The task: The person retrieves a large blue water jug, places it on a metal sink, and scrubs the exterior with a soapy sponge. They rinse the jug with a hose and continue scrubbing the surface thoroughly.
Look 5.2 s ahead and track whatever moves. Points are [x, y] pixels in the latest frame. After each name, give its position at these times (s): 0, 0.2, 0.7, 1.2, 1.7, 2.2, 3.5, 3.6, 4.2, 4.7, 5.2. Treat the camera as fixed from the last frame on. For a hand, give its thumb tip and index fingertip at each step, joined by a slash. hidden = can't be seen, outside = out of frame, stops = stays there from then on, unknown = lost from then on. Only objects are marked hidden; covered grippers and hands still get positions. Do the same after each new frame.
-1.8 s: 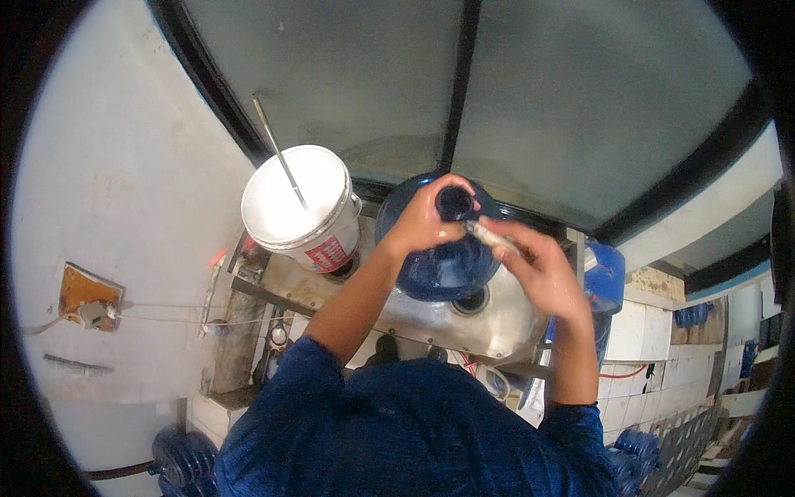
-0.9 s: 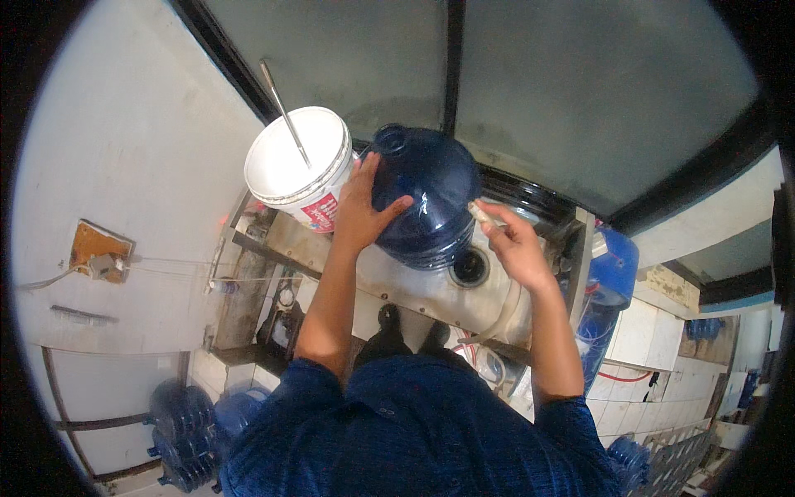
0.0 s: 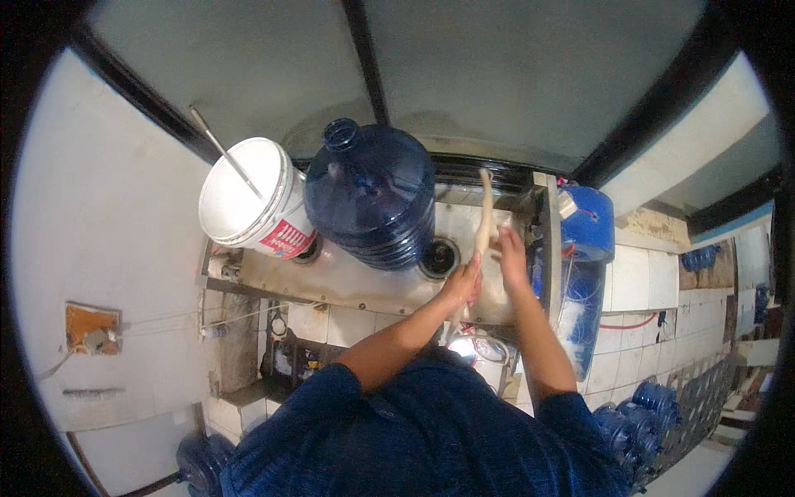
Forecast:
beige water hose: [484, 217] [495, 218] [517, 240] [504, 246] [489, 241] stops
soapy yellow-green sponge: hidden hidden hidden hidden hidden hidden hidden hidden hidden [252, 182] [246, 199]
left hand: [475, 252]/[476, 284] [491, 224]/[499, 254] [461, 260]/[464, 270] [380, 285]/[388, 289] [250, 253]/[258, 251] [234, 191]/[230, 184] [241, 203]/[238, 196] [241, 203]/[238, 195] [237, 202]/[236, 196] stops
right hand: [502, 231]/[497, 231] [488, 305]/[496, 290] [514, 269]/[518, 248] [499, 220]/[504, 208] [512, 188]/[522, 183] [260, 227]/[258, 224] [296, 242]/[300, 240] [291, 247]/[295, 245] [321, 206]/[327, 204] [320, 224]/[325, 224] [298, 208]/[301, 204]

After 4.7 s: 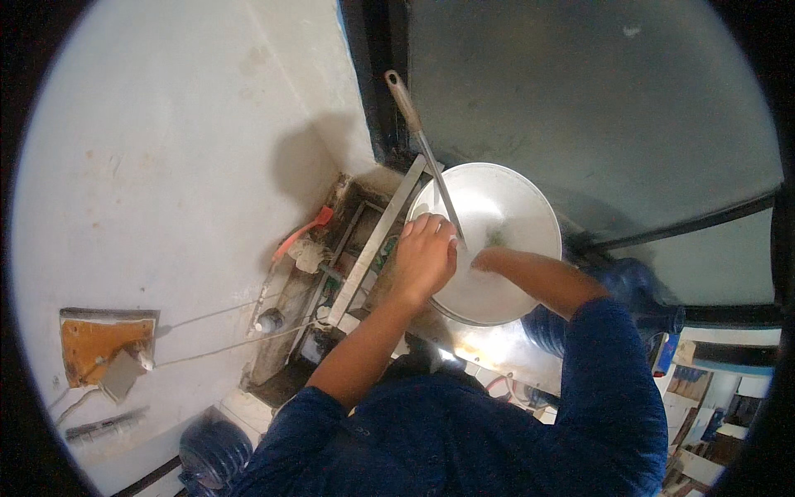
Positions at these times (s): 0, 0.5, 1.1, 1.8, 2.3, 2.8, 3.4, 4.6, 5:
large blue water jug: [621, 304] [621, 304] [610, 318] [607, 330] [615, 321] [610, 337] [611, 322] [607, 320] [604, 323]
soapy yellow-green sponge: [496, 236] [476, 253] [661, 336] [683, 378] [686, 365] [679, 353] [679, 350] [594, 303] [635, 412]
left hand: [453, 243]/[452, 233] [448, 235]/[447, 225] [618, 307]/[623, 278] [642, 333]/[639, 286] [662, 294]/[646, 276] [665, 308]/[655, 268] [664, 293]/[664, 280] [656, 313]/[657, 281] [654, 317]/[655, 282]
right hand: [471, 266]/[472, 265] [474, 251]/[473, 244] [624, 298]/[636, 285] [645, 325]/[650, 308] [649, 295]/[641, 280] [644, 280]/[633, 273] [642, 285]/[638, 276] [531, 270]/[538, 250] [574, 357]/[580, 338]

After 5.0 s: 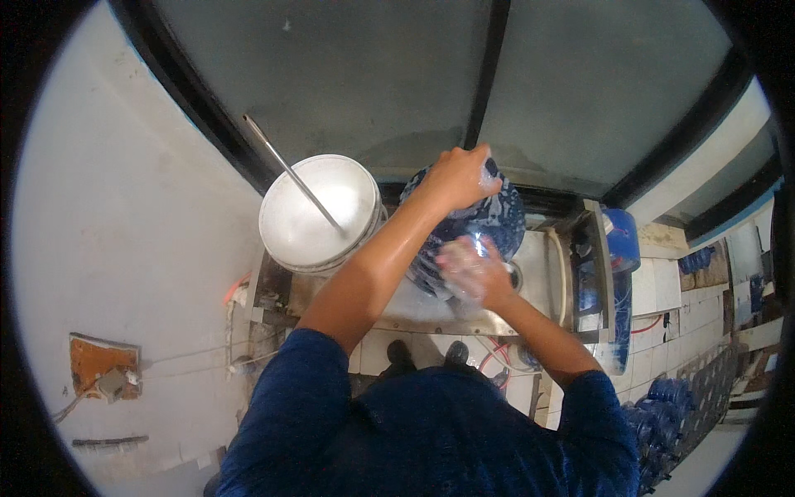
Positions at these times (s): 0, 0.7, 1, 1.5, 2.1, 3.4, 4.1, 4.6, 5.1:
large blue water jug: [463, 226] [454, 228] [456, 229] [476, 221] [471, 223] [443, 225] [453, 218] [457, 219] [450, 221]
soapy yellow-green sponge: [462, 263] [490, 231] [504, 176] [476, 160] [473, 174] [492, 214] [489, 174] [487, 172] [498, 200]
left hand: [498, 185]/[480, 157] [496, 183]/[479, 160] [494, 180]/[475, 158] [485, 180]/[469, 159] [475, 180]/[459, 161] [456, 174]/[436, 161] [464, 178]/[452, 164] [478, 182]/[464, 163] [465, 179]/[449, 166]
right hand: [454, 272]/[443, 250] [494, 225]/[510, 204] [500, 182]/[506, 175] [481, 165]/[479, 162] [470, 172]/[460, 165] [493, 215]/[485, 194] [483, 174]/[475, 171] [488, 180]/[479, 163] [499, 212]/[497, 188]

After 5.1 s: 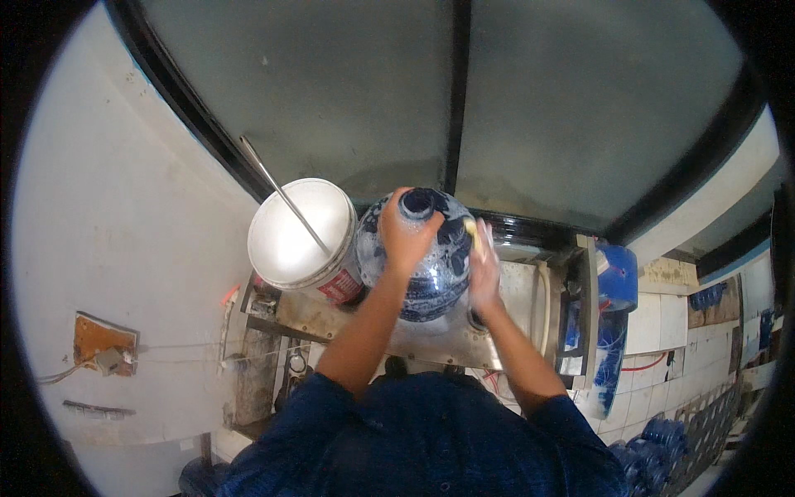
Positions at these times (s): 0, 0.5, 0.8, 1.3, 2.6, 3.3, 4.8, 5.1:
large blue water jug: [416, 255] [425, 257] [432, 264] [425, 260] [415, 258] [417, 251] [405, 249] [409, 252]
soapy yellow-green sponge: [475, 235] [478, 236] [459, 213] [469, 210] [457, 246] [459, 200] hidden hidden
left hand: [436, 213]/[420, 199] [447, 217]/[433, 202] [447, 233]/[448, 213] [432, 211]/[423, 197] [427, 218]/[415, 206] [436, 216]/[423, 201] [427, 215]/[415, 202] [389, 241]/[372, 217]
right hand: [473, 247]/[477, 222] [480, 242]/[481, 221] [455, 216]/[452, 203] [471, 218]/[467, 207] [454, 262]/[451, 239] [463, 207]/[453, 196] [453, 279]/[450, 278] [485, 260]/[472, 261]

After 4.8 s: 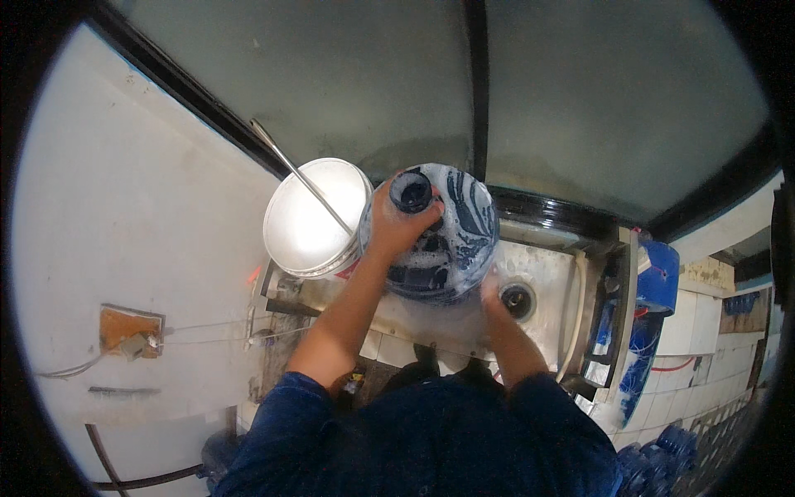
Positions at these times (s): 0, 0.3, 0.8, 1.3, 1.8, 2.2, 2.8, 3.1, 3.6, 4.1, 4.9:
large blue water jug: [430, 234] [430, 241] [501, 255] [495, 249] stops
soapy yellow-green sponge: hidden hidden [599, 267] [564, 283] [561, 256] [553, 209] [537, 212] [532, 258] [501, 262] [476, 231] [518, 260]
left hand: [442, 208]/[429, 192] [391, 244]/[372, 217] [417, 237]/[434, 236] [461, 210]/[435, 197] [457, 213]/[434, 199] [460, 213]/[439, 200] [464, 206]/[441, 195] [467, 201]/[454, 197] [464, 200]/[452, 199] [458, 187]/[461, 194] [479, 210]/[460, 190]
right hand: [484, 261]/[482, 259] [517, 245]/[503, 244] [582, 257]/[600, 253] [543, 297]/[564, 277] [551, 261]/[553, 244] [547, 214]/[551, 213] [525, 195]/[535, 207] [511, 266]/[528, 239] [483, 274]/[498, 239] [459, 242]/[471, 219] [499, 279]/[511, 243]

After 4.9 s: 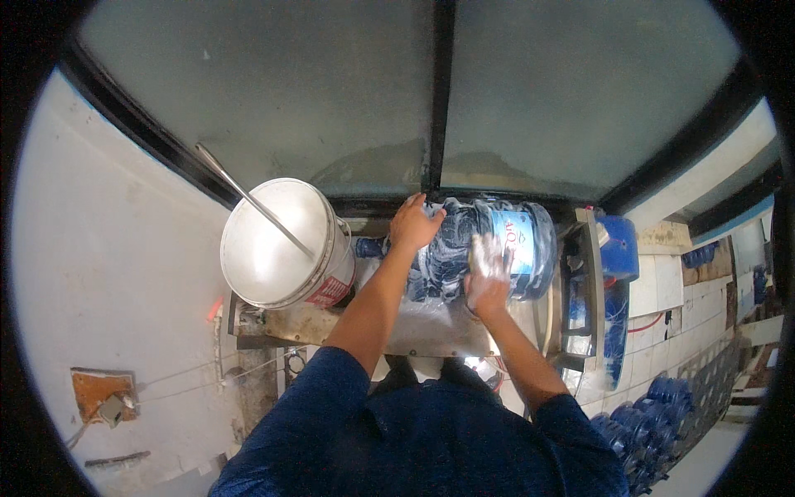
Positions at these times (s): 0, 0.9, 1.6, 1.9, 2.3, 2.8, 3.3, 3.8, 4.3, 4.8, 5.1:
soapy yellow-green sponge: [487, 255] [546, 224] [532, 203] [520, 196] [539, 232] [520, 204] [531, 226] [503, 261] [470, 211] [475, 197] [465, 258]
left hand: [442, 211]/[419, 194] [437, 198]/[421, 191] [432, 227]/[404, 208] [443, 277]/[416, 253] [431, 228]/[410, 209] [429, 222]/[414, 210] [423, 214]/[410, 214] [425, 213]/[412, 214] [422, 211]/[413, 215] [431, 208]/[421, 214] [426, 200]/[418, 213]
right hand: [471, 276]/[479, 240] [532, 232]/[543, 217] [516, 198]/[536, 203] [506, 198]/[523, 198] [526, 228]/[545, 215] [509, 206]/[513, 190] [515, 243]/[521, 216] [487, 274]/[493, 246] [460, 206]/[469, 211] [457, 200]/[467, 201] [449, 261]/[456, 233]

